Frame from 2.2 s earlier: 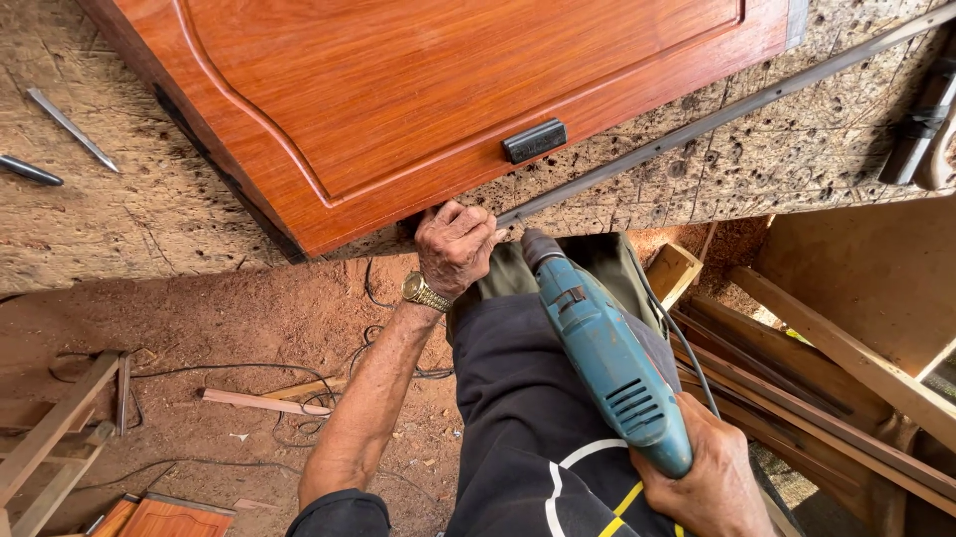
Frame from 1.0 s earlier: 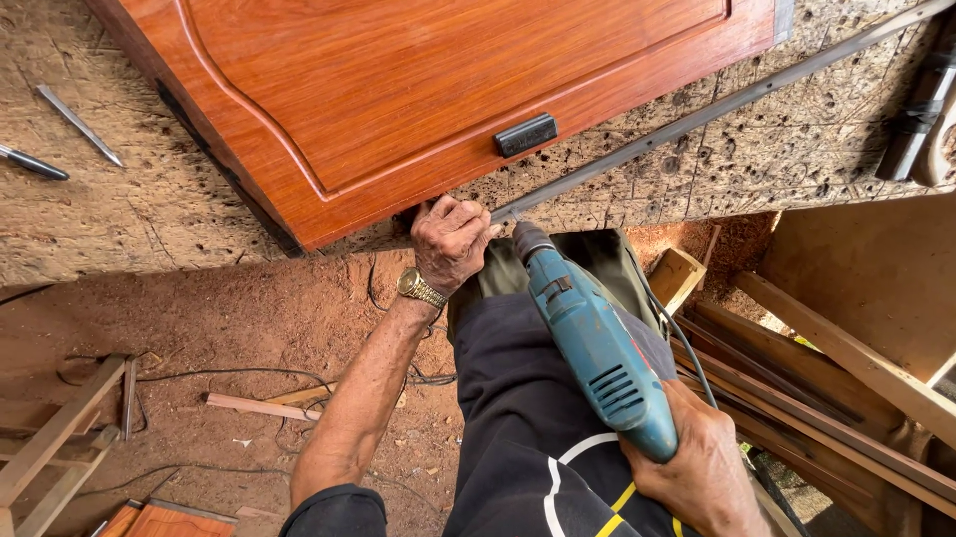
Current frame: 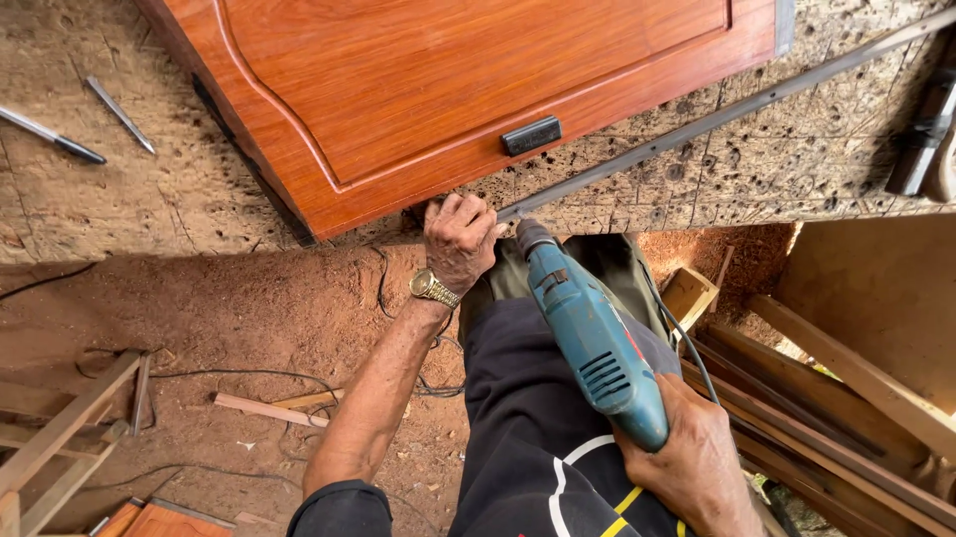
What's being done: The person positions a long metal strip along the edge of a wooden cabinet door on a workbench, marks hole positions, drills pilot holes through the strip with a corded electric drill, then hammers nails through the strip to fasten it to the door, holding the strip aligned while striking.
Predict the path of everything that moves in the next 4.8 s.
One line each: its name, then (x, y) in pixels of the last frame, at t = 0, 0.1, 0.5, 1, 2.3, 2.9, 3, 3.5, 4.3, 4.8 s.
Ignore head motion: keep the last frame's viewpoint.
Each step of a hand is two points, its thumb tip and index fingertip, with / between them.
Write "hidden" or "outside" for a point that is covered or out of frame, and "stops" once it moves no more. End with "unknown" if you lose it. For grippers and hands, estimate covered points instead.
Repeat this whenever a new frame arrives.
teal corded electric drill: (589, 331) (593, 330) (591, 326) (723, 347) outside outside outside stops
long gray strip with holes: (714, 119) (713, 118) (719, 108) (708, 126) (637, 143) (630, 158) (651, 175) (752, 88) (646, 160) (637, 156)
orange wooden cabinet door: (456, 75) (456, 75) (456, 75) (456, 75) (456, 75) (456, 75) (456, 75) (456, 75) (675, 43) (650, 36)
left hand: (497, 221)/(490, 218) (495, 220)/(490, 219) (497, 222)/(491, 219) (523, 244)/(494, 217) outside outside outside outside outside outside
right hand: (615, 421)/(633, 390) (616, 422)/(631, 390) (613, 412)/(631, 389) (734, 462)/(747, 427) (589, 172)/(595, 156) (565, 179)/(576, 191) (586, 182)/(590, 196) (574, 204)/(546, 207) (490, 202)/(506, 216) (523, 184)/(538, 197)

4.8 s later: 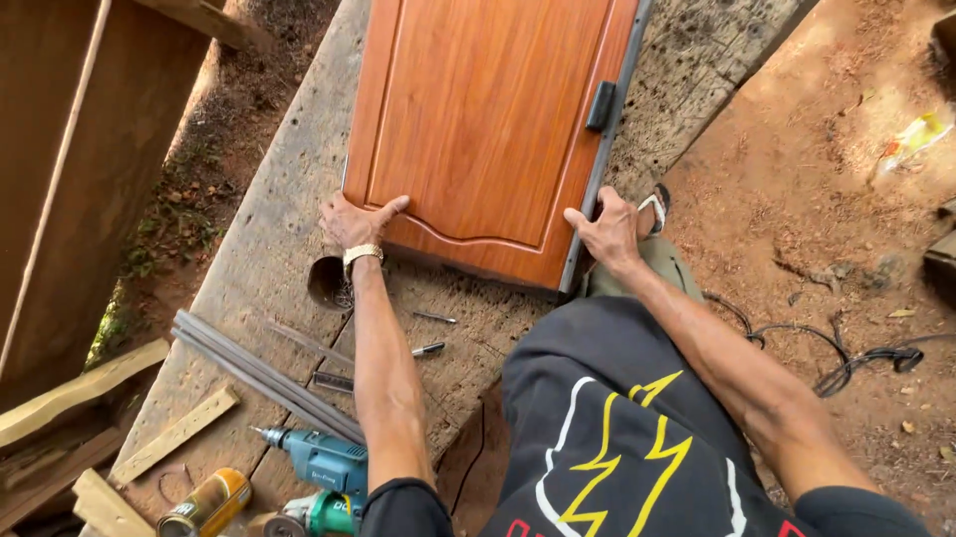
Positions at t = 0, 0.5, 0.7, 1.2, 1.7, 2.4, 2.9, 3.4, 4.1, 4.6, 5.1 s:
long gray strip with holes: (614, 119) (652, 39) (656, 6) outside outside outside (515, 21) (534, 40) (555, 48) (584, 38) (571, 46)
orange wooden cabinet door: (485, 104) (519, 86) (532, 93) (526, 156) (562, 148) (588, 155) (614, 156) (633, 157) (627, 162) (620, 173) (587, 185)
left hand: (407, 205)/(341, 198) (434, 219)/(391, 236) (493, 248)/(458, 264) (615, 305)/(587, 323) (681, 259)/(671, 252) (443, 261)/(407, 283) (379, 395)/(371, 395) (348, 384)/(342, 381) (338, 360)/(337, 362) (354, 239)/(335, 224) (376, 130)/(370, 120)
right hand: (568, 218)/(590, 213) (618, 164)/(636, 158) (660, 120)/(683, 108) (645, 63)/(654, 37) outside outside unknown

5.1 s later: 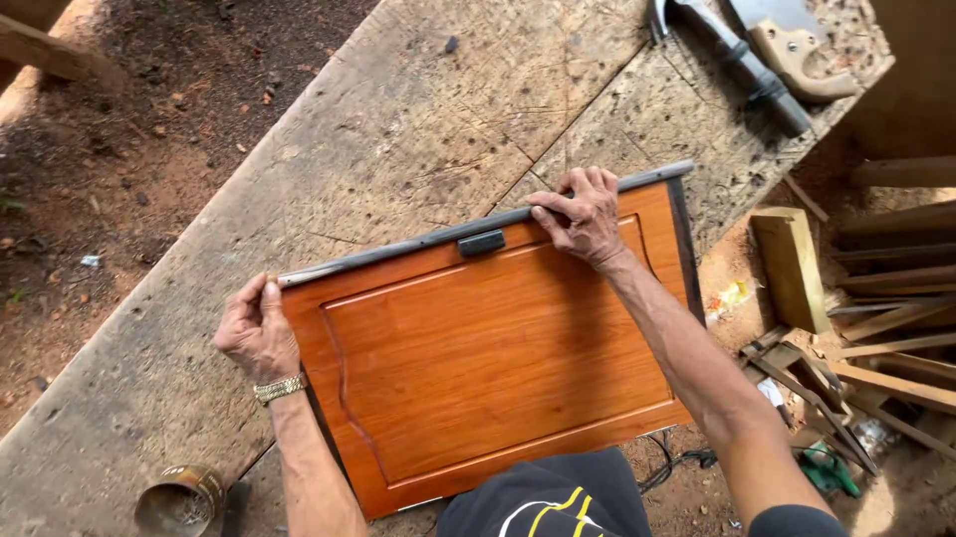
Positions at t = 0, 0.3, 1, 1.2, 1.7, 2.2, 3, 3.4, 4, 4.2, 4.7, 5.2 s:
long gray strip with holes: (485, 225) (496, 224) (465, 218) (477, 217) (468, 253) (498, 229) (503, 230) (498, 223) (490, 212) (510, 205) (526, 202) (525, 198)
orange wooden cabinet door: (493, 355) (519, 352) (509, 333) (511, 336) (491, 371) (506, 350) (523, 354) (517, 349) (510, 341) (534, 326) (548, 310) (550, 292)
left hand: (270, 283)/(263, 274) (274, 290)/(262, 289) (226, 300)/(220, 295) (232, 295)/(226, 293) (203, 326)/(193, 329) (233, 283)/(222, 284) (249, 272)/(243, 271) (318, 299)/(314, 296) (647, 186)/(647, 178) (649, 177)/(649, 170) (643, 186)/(648, 179) (644, 187)/(655, 181)
right hand: (533, 213)/(531, 200) (550, 211)/(551, 203) (546, 197)/(545, 188) (543, 199)/(543, 192) (639, 190)/(690, 187) (686, 192)/(704, 195) unknown

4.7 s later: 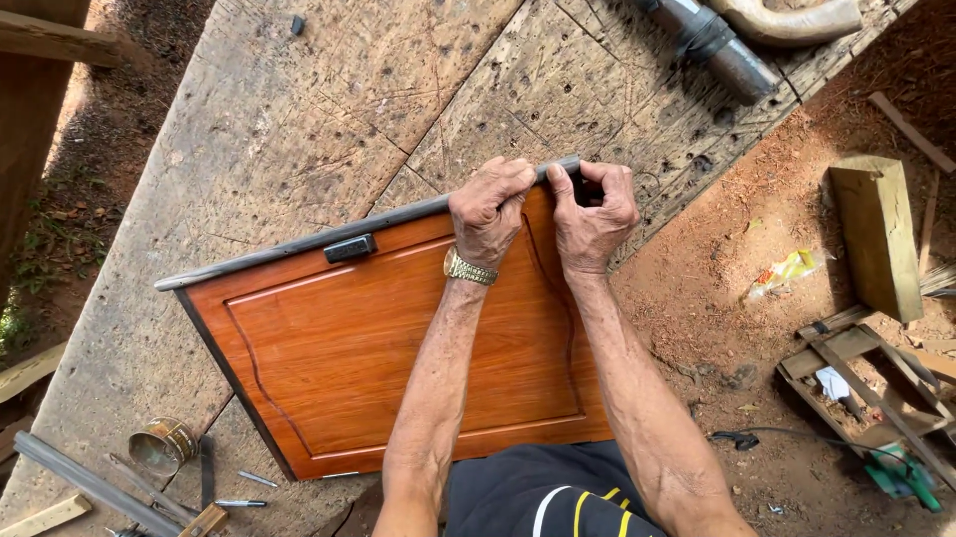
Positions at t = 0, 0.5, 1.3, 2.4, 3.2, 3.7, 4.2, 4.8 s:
long gray strip with holes: (370, 225) (371, 220) (396, 209) (400, 207) (400, 207) (412, 189) (428, 178) (401, 190)
orange wooden cabinet door: (403, 351) (402, 331) (419, 287) (430, 267) (421, 262) (439, 247) (471, 243) (423, 258)
left hand: (530, 182)/(529, 176) (530, 184)/(534, 179) (506, 190)/(488, 163) (488, 196)/(478, 164) (495, 187)/(488, 162) (500, 187)/(502, 162) stops
right hand: (554, 167)/(583, 171) (581, 161)/(591, 167) (568, 168)/(562, 150) (558, 168)/(557, 154) (560, 166)/(554, 149) (560, 191)/(587, 161) (556, 182)/(579, 159) (555, 168)/(571, 171)

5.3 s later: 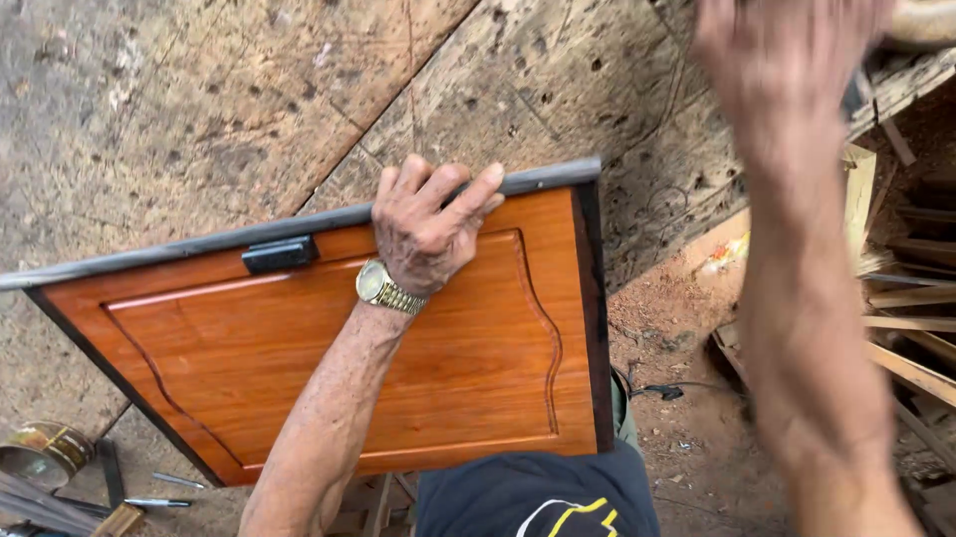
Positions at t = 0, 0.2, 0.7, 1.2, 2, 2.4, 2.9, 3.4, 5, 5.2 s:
long gray strip with holes: (306, 224) (291, 236) (283, 238) (287, 238) (255, 250) (255, 252) (267, 244) (260, 234) hidden (416, 103)
orange wooden cabinet door: (344, 351) (338, 370) (329, 374) (328, 375) (314, 395) (318, 397) (314, 395) (298, 390) hidden (472, 268)
claw hammer: (816, 112) (812, 137) (802, 206) (656, 245) (740, 328) (779, 375) (661, 277) (615, 238) hidden hidden
left hand: (497, 200)/(500, 168) (504, 204)/(507, 174) (505, 197)/(506, 171) (506, 199)/(510, 175) (497, 200)/(500, 178) (497, 205)/(508, 179) (506, 201)/(509, 174) (504, 198)/(508, 169) (73, 432)/(63, 432) (100, 422)/(92, 420)

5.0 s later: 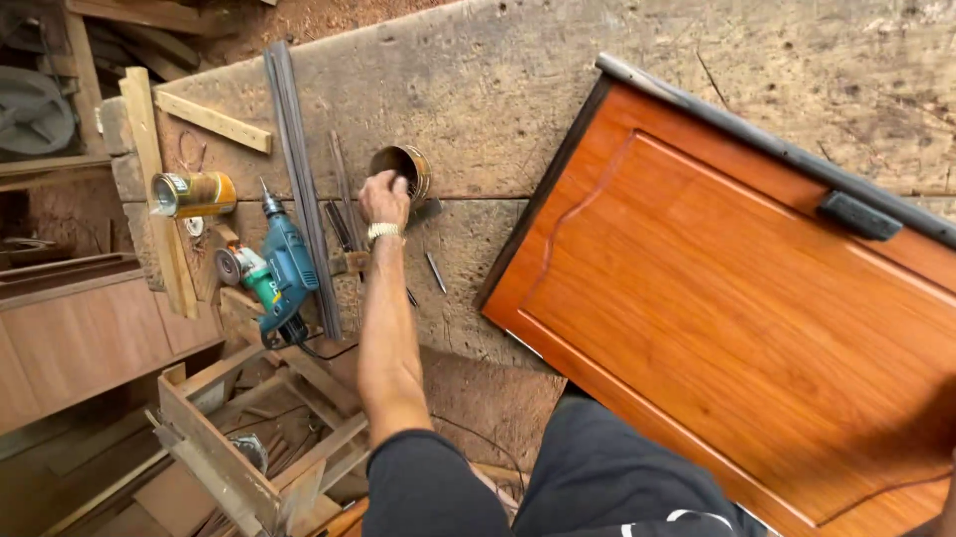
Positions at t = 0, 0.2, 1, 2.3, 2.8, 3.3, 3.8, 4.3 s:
long gray strip with holes: hidden (859, 226) (865, 232) (884, 265) (884, 260) (892, 225) (835, 198) (831, 201)
orange wooden cabinet door: hidden (743, 352) (737, 324) (764, 334) (767, 325) (804, 304) (783, 263) (791, 260)
left hand: (395, 171)/(389, 165) (415, 184)/(408, 177) (401, 169)/(396, 171) (927, 255)/(942, 249) (915, 252)/(930, 252) (782, 162)/(790, 125) (754, 154)/(773, 130) (758, 157)/(780, 134)

